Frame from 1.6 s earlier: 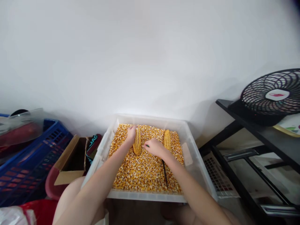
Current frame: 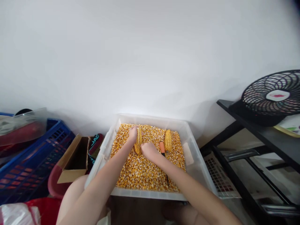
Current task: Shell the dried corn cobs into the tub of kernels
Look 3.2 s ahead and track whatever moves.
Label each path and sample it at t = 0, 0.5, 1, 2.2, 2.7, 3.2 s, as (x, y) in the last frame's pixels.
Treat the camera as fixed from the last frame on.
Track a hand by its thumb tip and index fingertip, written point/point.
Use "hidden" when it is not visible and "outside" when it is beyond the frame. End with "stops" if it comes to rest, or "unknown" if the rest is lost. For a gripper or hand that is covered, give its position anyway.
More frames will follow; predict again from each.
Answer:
left hand: (138, 127)/(139, 128) (147, 129)/(148, 131) (138, 126)/(138, 128) (137, 127)/(138, 128) (141, 127)/(142, 130) (147, 129)/(149, 132)

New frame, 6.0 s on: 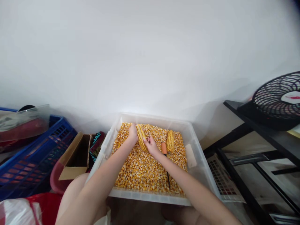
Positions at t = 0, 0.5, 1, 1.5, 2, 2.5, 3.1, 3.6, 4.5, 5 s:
small green-handled screwdriver: (149, 137) (146, 142) (146, 143) (146, 143) (146, 143) hidden hidden (146, 145) stops
right hand: (144, 139)/(148, 142) (147, 143)/(147, 147) (146, 143)/(148, 148) (146, 143)/(147, 148) (147, 144)/(147, 148) (146, 145)/(146, 148) (146, 146)/(146, 149) (145, 145)/(145, 148) (145, 146)/(146, 150) (145, 146)/(145, 151)

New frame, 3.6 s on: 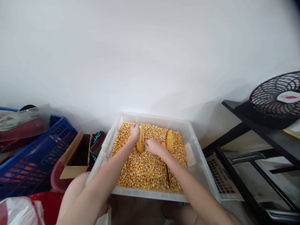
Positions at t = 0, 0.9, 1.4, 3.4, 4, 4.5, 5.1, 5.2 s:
right hand: (145, 144)/(145, 147) (145, 145)/(146, 149) (144, 145)/(145, 150) (145, 150)/(146, 151) (144, 152)/(144, 153) (144, 149)/(144, 150) (148, 148)/(149, 151) (147, 148)/(148, 151)

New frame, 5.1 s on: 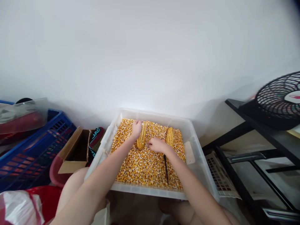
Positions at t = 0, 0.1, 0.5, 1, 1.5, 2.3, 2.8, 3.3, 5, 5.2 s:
left hand: (142, 121)/(143, 124) (139, 121)/(140, 123) (136, 121)/(137, 122) (136, 121)/(137, 123) (136, 121)/(137, 123) (151, 124)/(152, 127) unknown
right hand: (148, 146)/(149, 148) (147, 145)/(148, 148) (145, 145)/(146, 148) (146, 151)/(144, 150) (145, 152)/(144, 150) (150, 149)/(149, 151) (144, 146)/(145, 149) (146, 146)/(150, 150) (142, 150)/(143, 151) (142, 149)/(143, 151)

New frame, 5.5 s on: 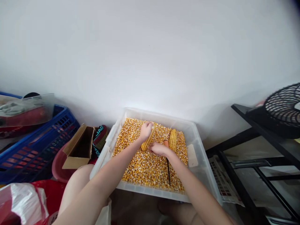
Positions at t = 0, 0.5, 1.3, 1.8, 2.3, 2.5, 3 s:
dried yellow corn cob: (148, 138) (143, 136) (141, 129) (157, 127) (156, 136) (154, 136) (153, 140)
small green-handled screwdriver: hidden (150, 147) (166, 136) (178, 128) (171, 127) (169, 128) (163, 132)
left hand: (152, 125)/(153, 127) (141, 122)/(142, 122) (132, 118)/(136, 118) (151, 119)/(158, 122) (162, 127)/(165, 134) (159, 123)/(163, 129) (159, 125)/(162, 131)
right hand: (149, 147)/(149, 154) (148, 149)/(149, 156) (152, 137)/(153, 146) (169, 124)/(174, 128) (166, 127)/(168, 130) (163, 129)/(167, 130) (159, 134)/(163, 134)

